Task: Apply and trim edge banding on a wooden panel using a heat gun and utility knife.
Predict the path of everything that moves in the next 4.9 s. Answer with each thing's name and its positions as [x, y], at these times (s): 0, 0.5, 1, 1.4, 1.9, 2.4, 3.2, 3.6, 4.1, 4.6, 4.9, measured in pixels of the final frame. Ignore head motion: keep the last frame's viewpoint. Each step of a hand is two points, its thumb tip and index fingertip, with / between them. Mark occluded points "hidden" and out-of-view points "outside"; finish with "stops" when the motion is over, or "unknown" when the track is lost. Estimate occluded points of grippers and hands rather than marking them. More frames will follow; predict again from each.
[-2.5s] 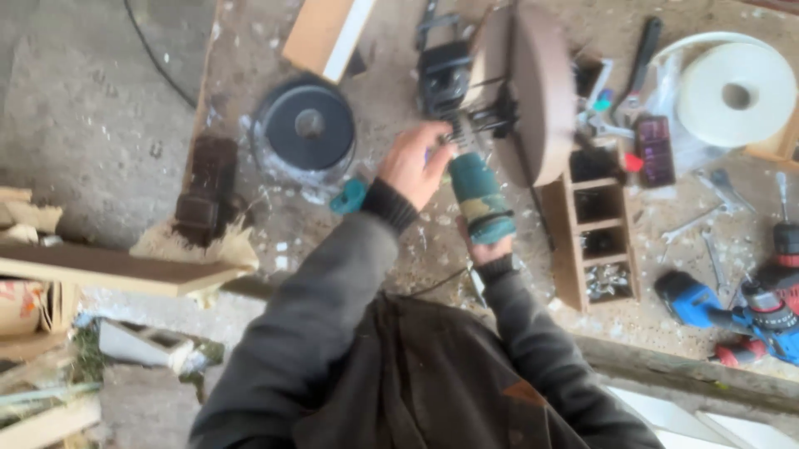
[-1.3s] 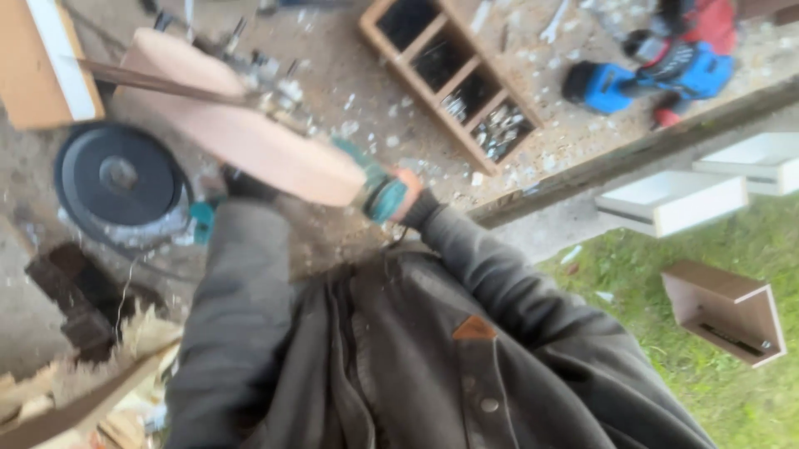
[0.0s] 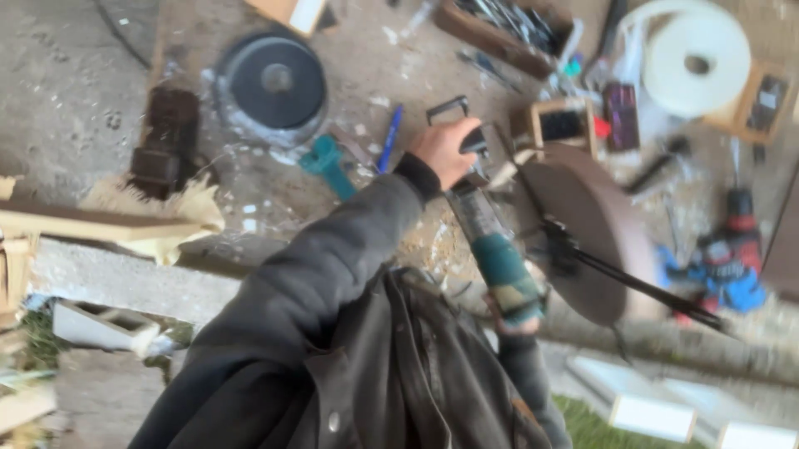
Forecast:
teal heat gun with attached edge banding applicator and tape roll: [494, 253] [395, 220] outside outside outside outside outside [22, 233] outside outside outside
left hand: [472, 146]/[475, 114] [177, 97]/[112, 25] outside outside [18, 235]/[19, 212] [39, 224]/[51, 202] [53, 222]/[84, 200] [62, 219]/[98, 199] [48, 215]/[100, 199] [35, 217]/[94, 201] [24, 217]/[88, 201]
right hand: [489, 296]/[508, 277] [503, 279]/[491, 251] [58, 276]/[59, 278] outside outside outside outside outside outside outside outside

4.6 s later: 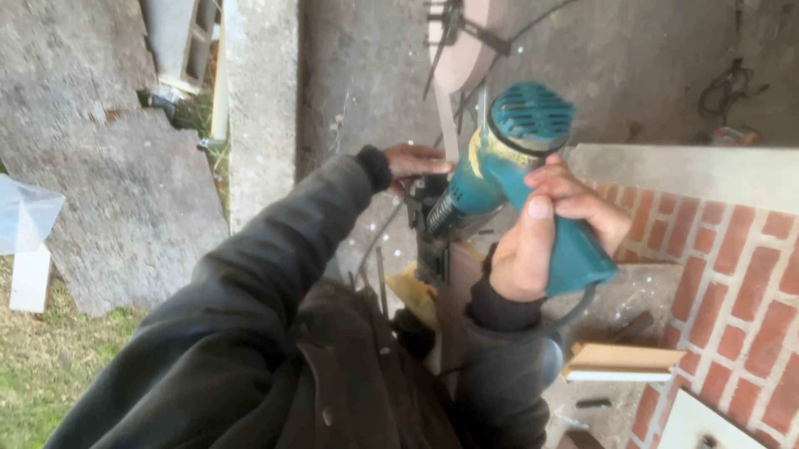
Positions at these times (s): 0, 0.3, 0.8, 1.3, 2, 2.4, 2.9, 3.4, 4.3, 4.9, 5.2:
teal heat gun with attached edge banding applicator and tape roll: [472, 185] [476, 186] [475, 186] [472, 182] [491, 181] [498, 184] [502, 187] [503, 186] [513, 189] [518, 192] [520, 190]
left hand: [448, 164]/[440, 153] [451, 163]/[443, 154] [451, 165]/[450, 166] [449, 162]/[446, 161] [424, 211]/[439, 224] [431, 221]/[440, 228] [440, 222]/[447, 230] [439, 225]/[444, 233] [443, 221]/[454, 223] stops
right hand: [543, 195]/[572, 202] [547, 198]/[573, 205] [589, 257]/[607, 185] [552, 197]/[572, 204] [573, 201]/[600, 210] [582, 206]/[610, 218] [595, 212]/[615, 224] [593, 215]/[616, 230] [625, 233]/[653, 247] [638, 242]/[672, 258] [647, 234]/[679, 252]

